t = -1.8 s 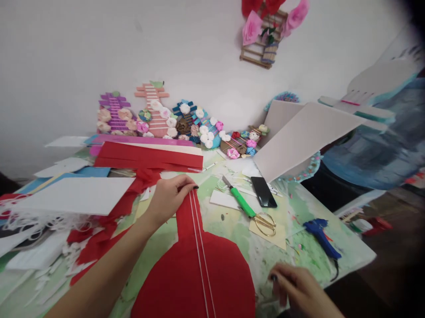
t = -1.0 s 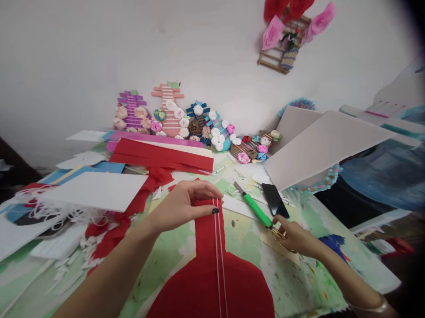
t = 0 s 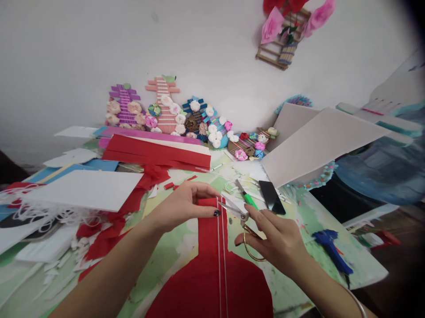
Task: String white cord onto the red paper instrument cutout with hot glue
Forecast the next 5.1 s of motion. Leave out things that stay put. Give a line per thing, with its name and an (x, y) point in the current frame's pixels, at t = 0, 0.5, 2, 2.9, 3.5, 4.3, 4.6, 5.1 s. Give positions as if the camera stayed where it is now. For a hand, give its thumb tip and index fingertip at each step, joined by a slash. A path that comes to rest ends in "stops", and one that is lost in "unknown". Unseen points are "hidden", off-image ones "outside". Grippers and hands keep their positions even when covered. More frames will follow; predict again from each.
red paper instrument cutout: (212, 283) (214, 287) (220, 290) (223, 291) (223, 291) (215, 295) (215, 292) (220, 298)
gold-handled scissors: (244, 219) (245, 219) (290, 215) (282, 223) (286, 219) (275, 220) (283, 238) (285, 231)
left hand: (220, 213)/(223, 202) (222, 214)/(223, 203) (235, 233)/(227, 198) (238, 240)/(230, 203) (238, 239)/(232, 202) (215, 203)/(211, 200) (215, 209)/(209, 199) (216, 216)/(211, 206)
right hand: (240, 233)/(245, 208) (244, 229)/(245, 206) (284, 241)/(275, 231) (287, 255)/(278, 243) (285, 245)/(277, 239) (274, 219)/(272, 215) (275, 231)/(266, 227) unknown

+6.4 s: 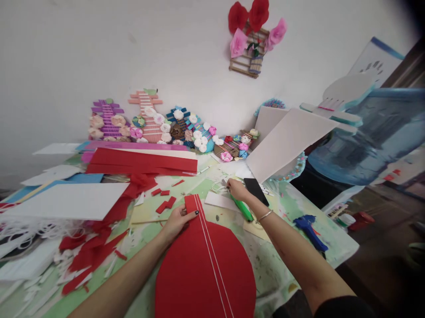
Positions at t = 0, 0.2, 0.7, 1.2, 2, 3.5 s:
length of white cord: (224, 185) (223, 181) (224, 174) (224, 182) (198, 143) (248, 194)
left hand: (200, 210)/(198, 207) (200, 209)/(197, 207) (218, 180)/(217, 171) (228, 164)/(227, 162) (140, 87)/(129, 82) (280, 136)/(287, 126)
right hand: (223, 187)/(224, 183) (227, 175)/(228, 175) (233, 167)/(234, 167) (223, 171)/(225, 170) (255, 180)/(250, 182) (266, 187)/(265, 191)

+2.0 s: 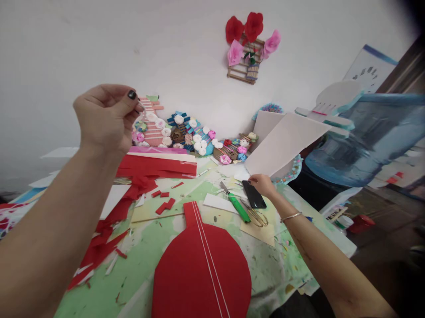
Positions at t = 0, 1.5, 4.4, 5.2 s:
length of white cord: (196, 146) (241, 193) (210, 258) (210, 251)
left hand: (143, 97)/(134, 93) (262, 139)/(267, 131) (195, 185)/(192, 187) (200, 185)/(196, 190)
right hand: (252, 182)/(248, 184) (260, 188)/(259, 191) (249, 290)/(243, 280) (219, 225)/(216, 233)

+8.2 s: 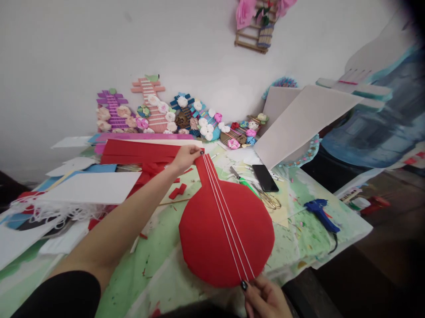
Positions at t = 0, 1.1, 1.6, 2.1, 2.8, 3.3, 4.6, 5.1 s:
red paper instrument cutout: (224, 223) (221, 188) (217, 190) stops
length of white cord: (222, 219) (225, 181) stops
left hand: (206, 152)/(202, 155) (227, 112)/(230, 116) (230, 112)/(232, 116) (231, 111)/(229, 117) (230, 117)/(224, 121) (231, 119)/(230, 113) (225, 138)/(227, 128) (235, 132)/(228, 129)
right hand: (241, 280)/(239, 294) (236, 152)/(241, 134) (223, 152)/(226, 140) (226, 145)/(224, 140) (221, 150)/(225, 144) (223, 151)/(227, 145) (223, 152)/(228, 148) (221, 152)/(227, 149)

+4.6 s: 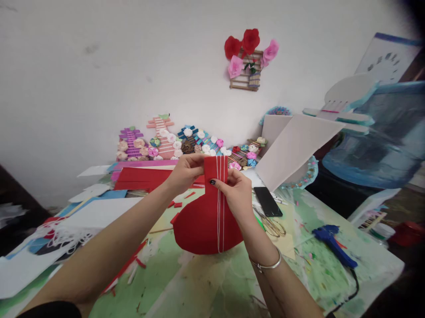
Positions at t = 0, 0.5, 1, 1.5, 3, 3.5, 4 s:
red paper instrument cutout: (211, 216) (210, 217) (210, 217) (209, 219) (203, 219) (204, 222) (204, 224)
length of white cord: (218, 208) (216, 209) (217, 209) (214, 211) (221, 256) (225, 267) (224, 268)
blue hot glue gun: (333, 242) (333, 242) (333, 242) (333, 242) (326, 236) (375, 239) (322, 291)
left hand: (213, 169)/(215, 161) (219, 165)/(215, 162) (220, 172)/(218, 164) (219, 174)/(217, 164) (213, 252)/(223, 254) (210, 265)/(224, 269) (212, 266)/(222, 270)
right hand: (213, 180)/(218, 176) (211, 180)/(217, 178) (212, 181)/(217, 177) (214, 181)/(215, 174) (323, 243)/(333, 240) (358, 247)/(374, 245) (294, 293)/(293, 284)

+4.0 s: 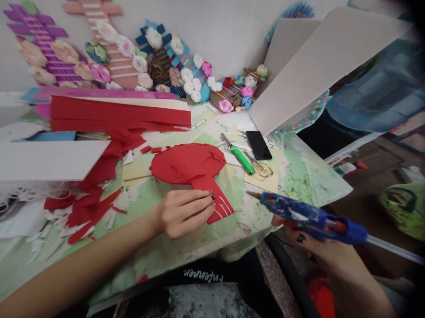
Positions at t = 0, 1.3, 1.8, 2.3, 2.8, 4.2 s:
length of white cord: (218, 212) (219, 220) (219, 219) (220, 220) (220, 220) (214, 200)
blue hot glue gun: (312, 221) (276, 239) (271, 234) (278, 238) (281, 243) (282, 239)
left hand: (204, 212)/(215, 213) (208, 220)/(213, 217) (208, 221)/(214, 217) (207, 221)/(217, 215) (208, 219)/(219, 213) (208, 197)/(216, 195)
right hand: (294, 230)/(288, 219) (268, 256)/(268, 242) (264, 253)/(267, 243) (265, 255)/(274, 250) (268, 261)/(274, 252) (262, 257)/(269, 249)

